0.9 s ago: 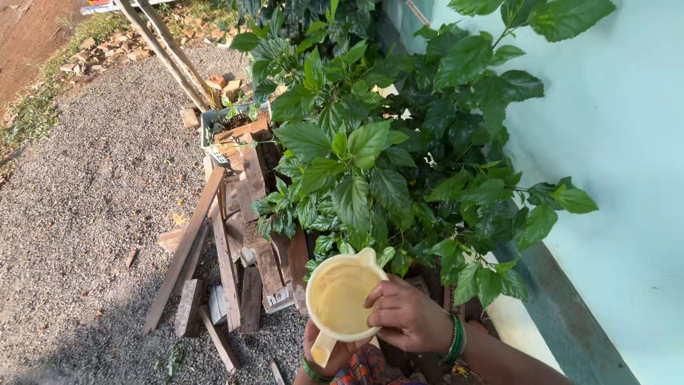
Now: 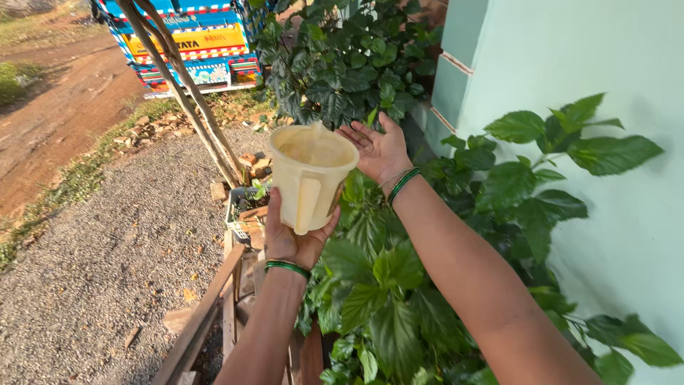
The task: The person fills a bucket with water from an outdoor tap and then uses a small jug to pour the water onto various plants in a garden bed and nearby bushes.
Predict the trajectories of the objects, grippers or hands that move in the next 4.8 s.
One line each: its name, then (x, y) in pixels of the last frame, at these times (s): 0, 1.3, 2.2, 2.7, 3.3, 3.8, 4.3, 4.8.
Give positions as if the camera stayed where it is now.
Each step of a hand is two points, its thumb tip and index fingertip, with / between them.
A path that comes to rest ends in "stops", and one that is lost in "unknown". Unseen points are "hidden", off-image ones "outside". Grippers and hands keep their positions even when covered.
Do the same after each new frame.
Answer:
pale yellow plastic jug: (311, 176) (330, 150) (358, 127) (376, 121) (400, 119) (428, 115) (438, 117) (443, 122)
left hand: (271, 190)/(303, 178) (308, 150)/(321, 151) (340, 120)/(350, 131) (360, 114)/(355, 130) (387, 110)/(377, 127) (414, 102)/(402, 121) (426, 104)/(412, 122) (433, 108)/(414, 126)
right hand: (384, 113)/(355, 123) (378, 114)/(359, 124) (413, 100)/(392, 108) (433, 101)/(413, 111) (458, 110)/(442, 109) (484, 109)/(468, 110) (499, 116)/(478, 119) (505, 120)/(483, 118)

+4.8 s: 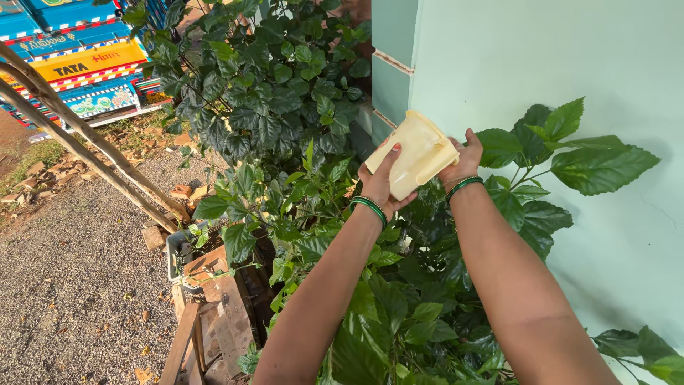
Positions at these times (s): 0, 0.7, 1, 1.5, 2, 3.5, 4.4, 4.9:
pale yellow plastic jug: (410, 156) (456, 181) (471, 197) (457, 215) (394, 230) (335, 291) (423, 273) (470, 256)
left hand: (397, 146)/(373, 160) (446, 172)/(403, 183) (463, 187)/(420, 195) (447, 210)/(402, 216) (383, 228)/(343, 237) (311, 304)/(274, 307) (413, 272)/(364, 269) (459, 245)/(411, 242)
right hand: (470, 131)/(445, 131) (511, 149)/(475, 142) (524, 169)/(490, 161) (502, 174)/(464, 170) (435, 179)/(399, 179) (373, 223)/(342, 226) (456, 232)/(427, 223) (505, 237)/(481, 226)

